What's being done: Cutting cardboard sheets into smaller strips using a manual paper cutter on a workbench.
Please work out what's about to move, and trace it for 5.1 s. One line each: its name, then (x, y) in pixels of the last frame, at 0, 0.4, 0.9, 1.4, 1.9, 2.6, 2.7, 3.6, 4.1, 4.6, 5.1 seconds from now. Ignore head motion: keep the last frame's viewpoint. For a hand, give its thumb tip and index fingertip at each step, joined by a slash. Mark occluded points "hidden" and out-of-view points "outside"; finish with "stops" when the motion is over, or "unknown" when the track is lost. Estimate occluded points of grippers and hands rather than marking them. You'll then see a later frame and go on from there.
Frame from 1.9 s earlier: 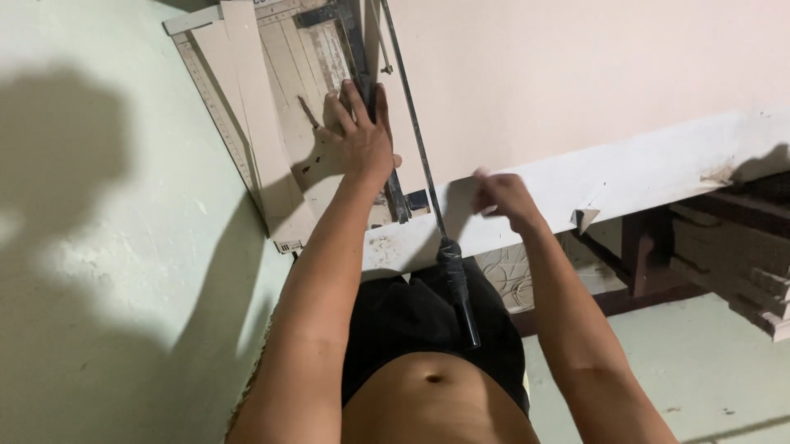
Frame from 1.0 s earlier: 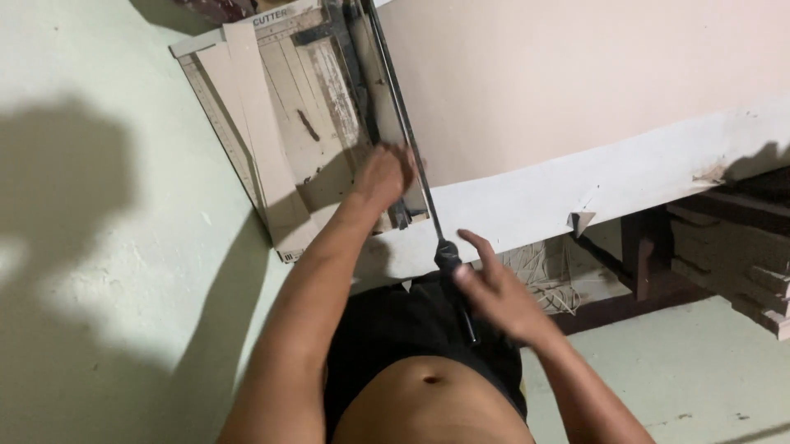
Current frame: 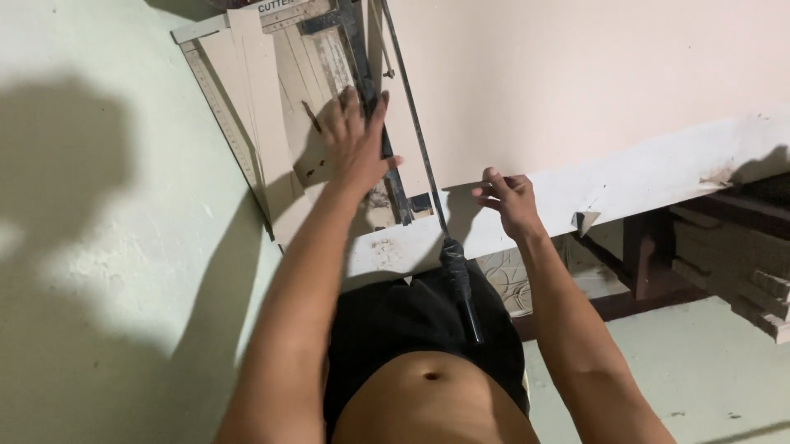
cardboard strip: hidden hidden (395, 87) (292, 128) (261, 109) (262, 116) (262, 116) (262, 116) (262, 116) hidden hidden
cardboard strip: hidden hidden hidden hidden hidden hidden hidden (398, 95) (403, 103) (272, 125) (266, 120)
left hand: (399, 157)/(381, 96) (399, 163)/(378, 87) (402, 164)/(392, 91) (324, 205)/(323, 211) (289, 123)/(215, 112) (403, 175)/(389, 106) (402, 174)/(389, 106) (404, 175)/(386, 105) (408, 175)/(420, 155) (310, 209)/(317, 201) (320, 142)/(269, 102)
right hand: (488, 168)/(481, 178) (432, 249)/(459, 199) (432, 259)/(453, 226) (511, 159)/(518, 170) (494, 177)/(491, 186) (477, 171)/(474, 186) (468, 184)/(468, 196) (441, 276)/(455, 234) (464, 287)/(478, 235) (544, 162)/(541, 175) (494, 169)/(491, 176)

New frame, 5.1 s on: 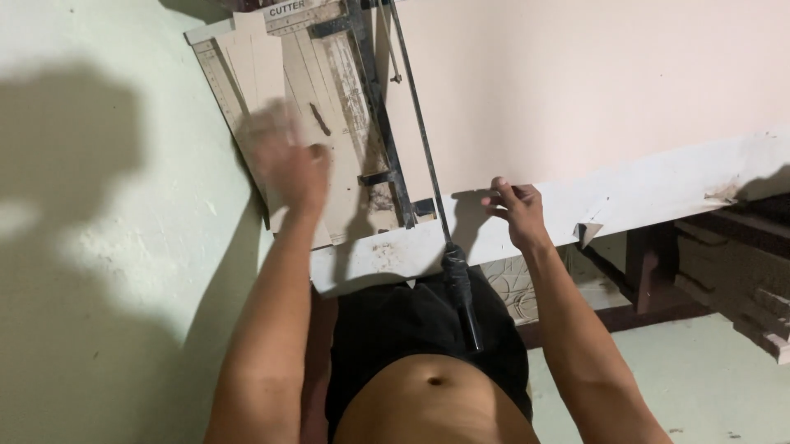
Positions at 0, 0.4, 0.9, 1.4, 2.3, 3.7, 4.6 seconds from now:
large cardboard sheet: (586, 84) (600, 95) (600, 95) (600, 95) (587, 94) (589, 103) (610, 115)
paper cutter blade arm with black handle: (453, 260) (453, 260) (442, 240) (444, 251) (452, 264) stops
cardboard strip: hidden hidden (402, 104) (402, 104) (306, 121) (264, 121) (264, 121)
left hand: (326, 145)/(278, 104) (407, 172)/(388, 98) (404, 170)/(390, 102) (404, 172)/(390, 108) (345, 222)/(350, 221) (409, 171)/(392, 97) (398, 155)/(414, 151)
right hand: (497, 178)/(494, 185) (480, 192)/(478, 207) (440, 260)/(450, 222) (440, 278)/(450, 234) (444, 220)/(443, 188) (485, 186)/(479, 207) (457, 291)/(467, 246)

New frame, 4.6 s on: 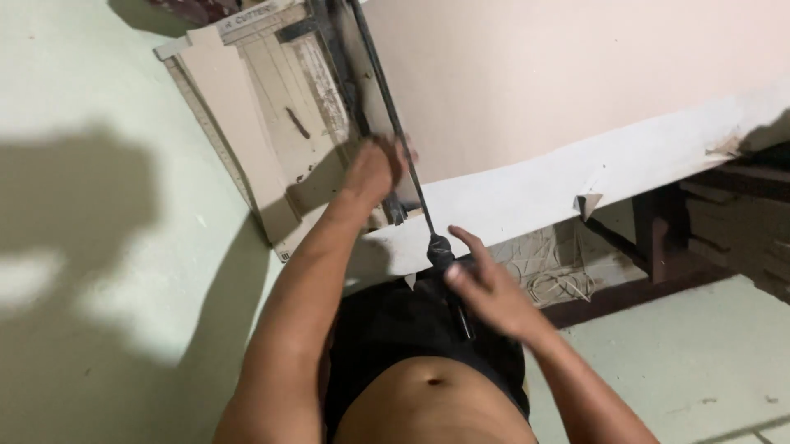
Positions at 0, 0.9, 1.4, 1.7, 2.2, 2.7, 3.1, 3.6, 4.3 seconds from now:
large cardboard sheet: (580, 74) (564, 66) (573, 70) (573, 70) (573, 70) (573, 70) (573, 70) (580, 69) (558, 75)
paper cutter blade arm with black handle: (439, 250) (439, 250) (439, 250) (432, 246) (433, 235) (443, 247) stops
cardboard strip: (377, 99) (240, 118) (244, 128) (244, 128) (244, 128) (244, 128) (244, 128) hidden hidden
cardboard strip: hidden hidden hidden hidden (381, 98) (384, 103) (385, 101) (279, 147) (241, 129)
left hand: (378, 145)/(393, 140) (279, 156)/(226, 114) (389, 169)/(371, 100) (391, 170)/(371, 101) (390, 169)/(371, 101) (398, 196)/(404, 192) (403, 174)/(414, 174) (317, 227)/(314, 236) (279, 156)/(222, 128)
right hand: (446, 272)/(455, 228) (482, 165)/(478, 178) (466, 173)/(465, 192) (423, 272)/(441, 225) (433, 258)/(441, 214) (480, 216)/(464, 211) (490, 184)/(495, 179) (517, 157)/(513, 165) (489, 175)/(485, 186)

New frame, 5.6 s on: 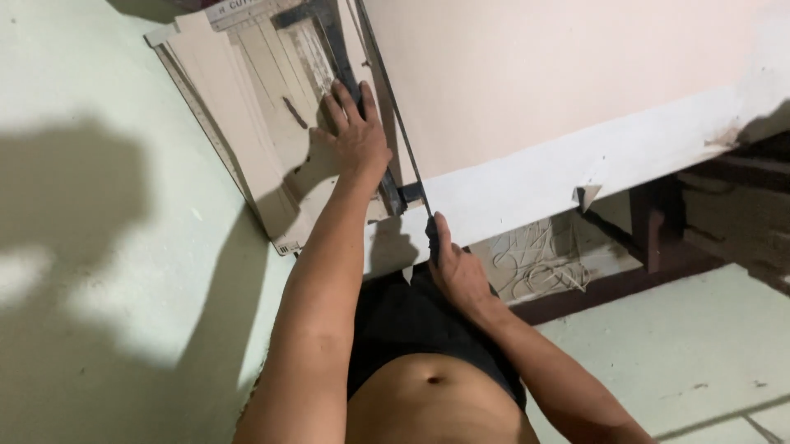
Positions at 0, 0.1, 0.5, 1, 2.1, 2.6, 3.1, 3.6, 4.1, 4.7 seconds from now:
large cardboard sheet: (555, 69) (555, 69) (555, 69) (577, 73) (555, 64) (555, 64) (555, 64) (535, 71) (531, 73) (536, 68)
cardboard strip: (378, 92) (378, 92) (378, 92) (240, 131) (224, 132) (224, 132) hidden hidden hidden hidden
cardboard strip: hidden hidden hidden hidden (381, 95) (375, 102) (237, 120) (243, 111) (249, 121) (249, 121)
left hand: (386, 158)/(361, 90) (383, 155)/(360, 91) (396, 143)/(395, 109) (299, 200)/(307, 204) (389, 164)/(361, 90) (413, 168)/(410, 159) (296, 193)/(293, 177) (272, 153)/(216, 132) (394, 158)/(361, 81) (390, 155)/(364, 82)
right hand: (430, 262)/(438, 218) (432, 259)/(437, 215) (437, 296)/(469, 226) (531, 139)/(530, 151) (426, 262)/(439, 217) (441, 287)/(456, 224) (493, 162)/(507, 161) (491, 171)/(487, 186) (475, 157)/(472, 182) (434, 253)/(442, 208)

